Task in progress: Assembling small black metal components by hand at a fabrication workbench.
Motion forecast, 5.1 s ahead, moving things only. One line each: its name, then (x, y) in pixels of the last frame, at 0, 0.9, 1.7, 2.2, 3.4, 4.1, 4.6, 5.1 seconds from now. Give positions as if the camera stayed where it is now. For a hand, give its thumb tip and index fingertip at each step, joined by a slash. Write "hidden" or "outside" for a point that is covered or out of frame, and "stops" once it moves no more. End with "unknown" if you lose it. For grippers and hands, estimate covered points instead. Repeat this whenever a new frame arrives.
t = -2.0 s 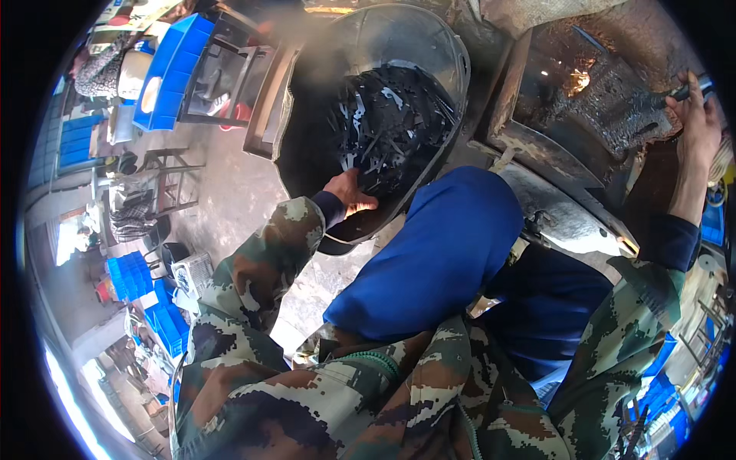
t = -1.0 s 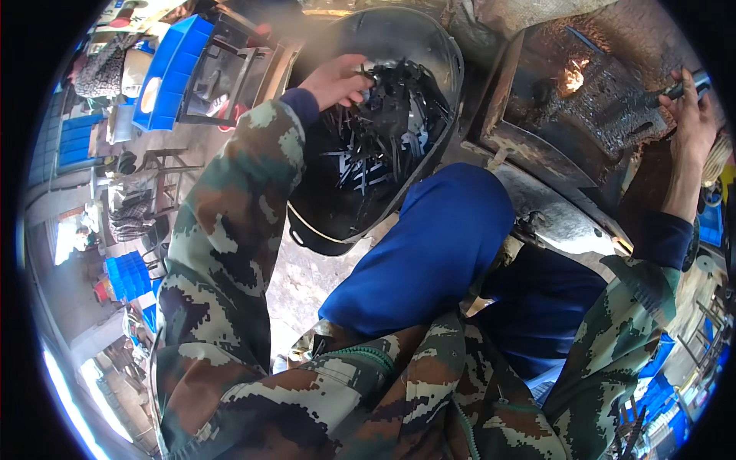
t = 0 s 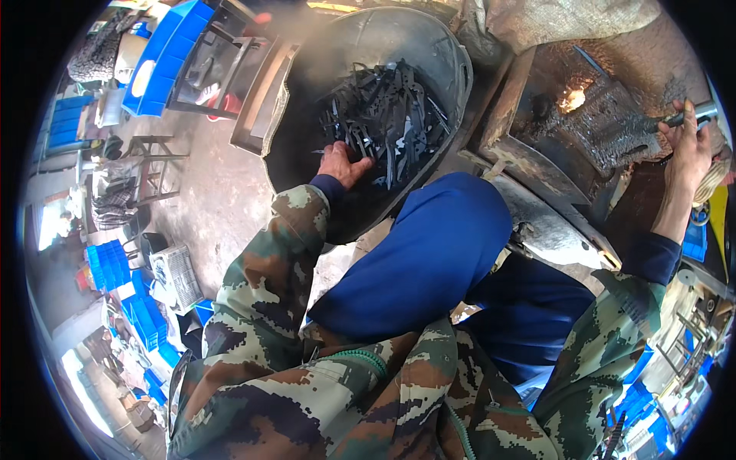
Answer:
handful of black metal blanks: hidden (349, 153) (356, 165) (356, 166) hidden (369, 100) hidden hidden
left hand: (367, 161)/(344, 152) (358, 194)/(347, 160) (361, 198)/(347, 165) (380, 196)/(366, 170) unknown

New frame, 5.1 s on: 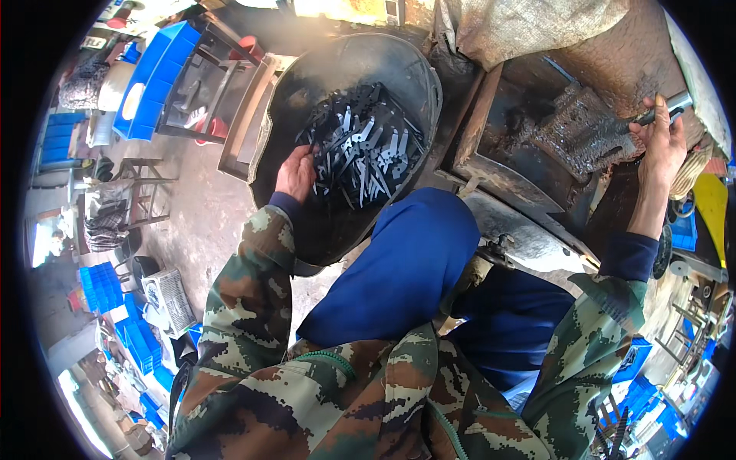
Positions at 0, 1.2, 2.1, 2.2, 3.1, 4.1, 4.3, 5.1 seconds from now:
pivoting grinding jig with steel lever handle: (598, 131) (599, 131) (565, 138) (556, 139) (568, 205) stops
flat black plier-half blank: (560, 70) (558, 70) (560, 88) (560, 91) hidden (627, 204) (627, 208) (655, 287)
flat black plier-half blank: (316, 153) (369, 137) (647, 132) (638, 126) hidden (568, 133) (562, 144) (569, 155)
slim metal prying piece with shiny tip: hidden hidden hidden hidden (634, 246) (646, 227) (647, 229) (675, 280)
left hand: (310, 159)/(315, 153) (369, 154)/(386, 139) (638, 143)/(628, 145) (631, 139)/(619, 142) (571, 146)/(562, 141) (560, 128)/(553, 127) (550, 142)/(556, 139) (560, 145)/(566, 143)
right hand: (657, 98)/(656, 102) (657, 100)/(655, 101) (663, 151)/(661, 146) (643, 187)/(643, 174) (627, 228)/(624, 213) (645, 211)/(635, 204) (645, 214)/(633, 208) (674, 279)/(662, 276)

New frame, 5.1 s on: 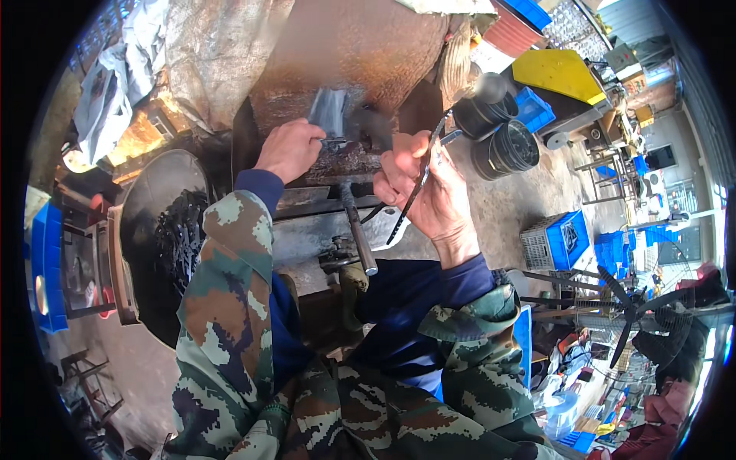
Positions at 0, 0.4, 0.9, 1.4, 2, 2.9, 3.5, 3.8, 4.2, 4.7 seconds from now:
pivoting grinding jig with steel lever handle: (344, 177) (344, 177) (338, 176) (368, 148) (346, 112) (379, 79) (358, 104) stops
flat black plier-half blank: (328, 141) (320, 139) hidden hidden (305, 80) (304, 82) (303, 80) (300, 81) stops
slim metal prying piece with shiny tip: (443, 143) (435, 156) (363, 251) (429, 107) hidden hidden hidden hidden hidden hidden
left hand: (313, 141)/(320, 135) (299, 131)/(303, 124) (285, 125)/(286, 120) (329, 97)/(333, 94) (360, 95)/(361, 97) (279, 140)/(284, 136) (210, 306)/(210, 297) (201, 305)/(193, 291) (216, 302)/(196, 290) (222, 297)/(204, 289)
right hand: (443, 144)/(419, 153) (433, 150)/(407, 157) (361, 254)/(346, 240) (387, 105)/(396, 97) (384, 31)/(395, 40) (383, 34)/(389, 38) (383, 35)/(388, 34) (383, 31)/(385, 29) (380, 32)/(385, 30) (378, 33)/(381, 34)

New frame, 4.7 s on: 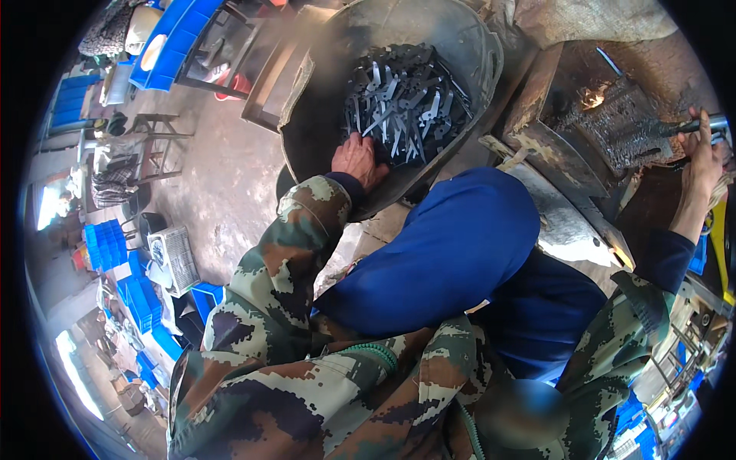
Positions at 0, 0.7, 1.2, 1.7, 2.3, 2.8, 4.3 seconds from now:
handful of black metal blanks: (377, 136) (380, 140) (380, 144) (382, 147) (386, 156) (327, 152) (413, 64)
left hand: (382, 168)/(368, 147) (385, 169)/(373, 146) (387, 174)/(374, 156) (389, 169)/(374, 159) (375, 173)/(363, 162) (310, 190)/(296, 177) (425, 78)/(412, 61)

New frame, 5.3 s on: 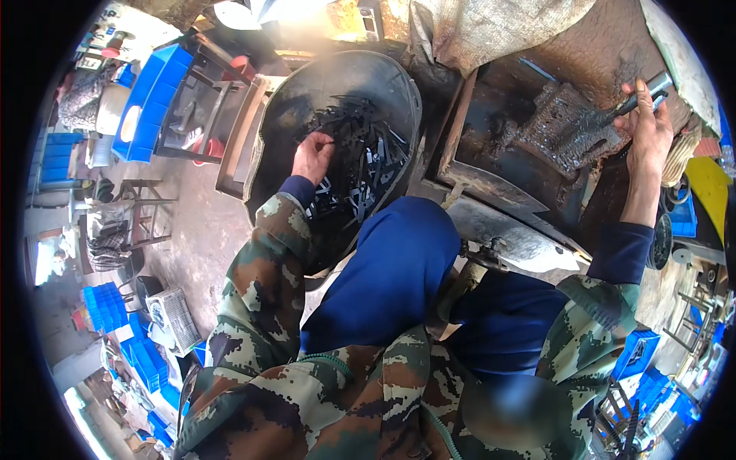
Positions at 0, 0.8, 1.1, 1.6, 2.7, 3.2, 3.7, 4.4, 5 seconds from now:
pivoting grinding jig with steel lever handle: (577, 129) (586, 132) (578, 129) (585, 128) (579, 122) (589, 133) (585, 145) (565, 205) (557, 204)
flat black plier-half blank: (537, 70) (547, 71) (547, 71) (546, 72) (537, 63) (549, 74) hidden hidden (609, 157)
flat black plier-half blank: (331, 143) (460, 94) (544, 97) (222, 246) hidden hidden hidden hidden hidden
flat black plier-half blank: hidden hidden hidden hidden (323, 146) (389, 110) (523, 111) (567, 126) (591, 134)
slim metal prying piece with shiny tip: hidden hidden hidden hidden hidden hidden hidden (559, 285) (631, 200)
left hand: (328, 145)/(327, 142) (448, 104)/(457, 114) (527, 109)/(536, 121) (219, 253)/(232, 254) (325, 154)/(322, 149) (376, 124)/(383, 124) (520, 137)/(530, 135) (560, 134)/(548, 128) (589, 149)/(583, 158)
right hand: (636, 84)/(634, 86) (639, 85)/(636, 86) (632, 80)/(627, 82) (647, 84)/(642, 84) (638, 76)/(634, 77) (641, 88)/(638, 89) (641, 117)/(637, 114) (553, 287)/(549, 265) (623, 184)/(617, 172)

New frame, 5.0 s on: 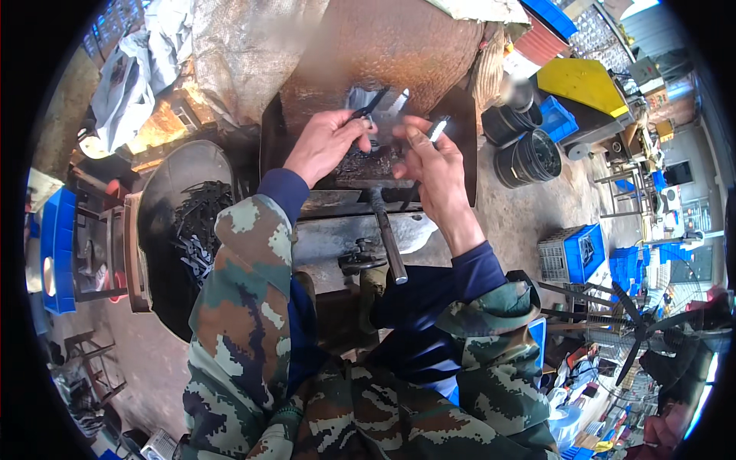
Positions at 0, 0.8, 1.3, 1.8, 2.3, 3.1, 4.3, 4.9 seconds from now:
pivoting grinding jig with steel lever handle: (373, 182) (373, 182) (373, 182) (373, 182) (373, 182) (390, 149) (363, 114) (380, 106)
flat black plier-half blank: (389, 117) (415, 148) (424, 154) (445, 163) (441, 225) hidden hidden hidden
flat black plier-half blank: (365, 110) (358, 140) (357, 141) (359, 145) (337, 142) hidden (325, 84) (326, 84)
slim metal prying piece with shiny tip: (432, 136) (449, 145) (456, 143) (465, 148) (451, 193) (451, 152) (437, 57) (437, 59)
left hand: (367, 123)/(371, 133) (345, 147)/(351, 141) (337, 147)/(350, 139) (343, 146)/(350, 138) (319, 141)/(307, 140) (340, 106)/(321, 100) (374, 102)/(365, 100) (205, 221)/(207, 212)
right hand: (413, 129)/(406, 124) (428, 140)/(419, 137) (444, 136)/(426, 128) (464, 144)/(441, 138) (426, 190)/(423, 191) (412, 148)/(416, 132) (410, 40)/(415, 49) (408, 43)/(411, 49)

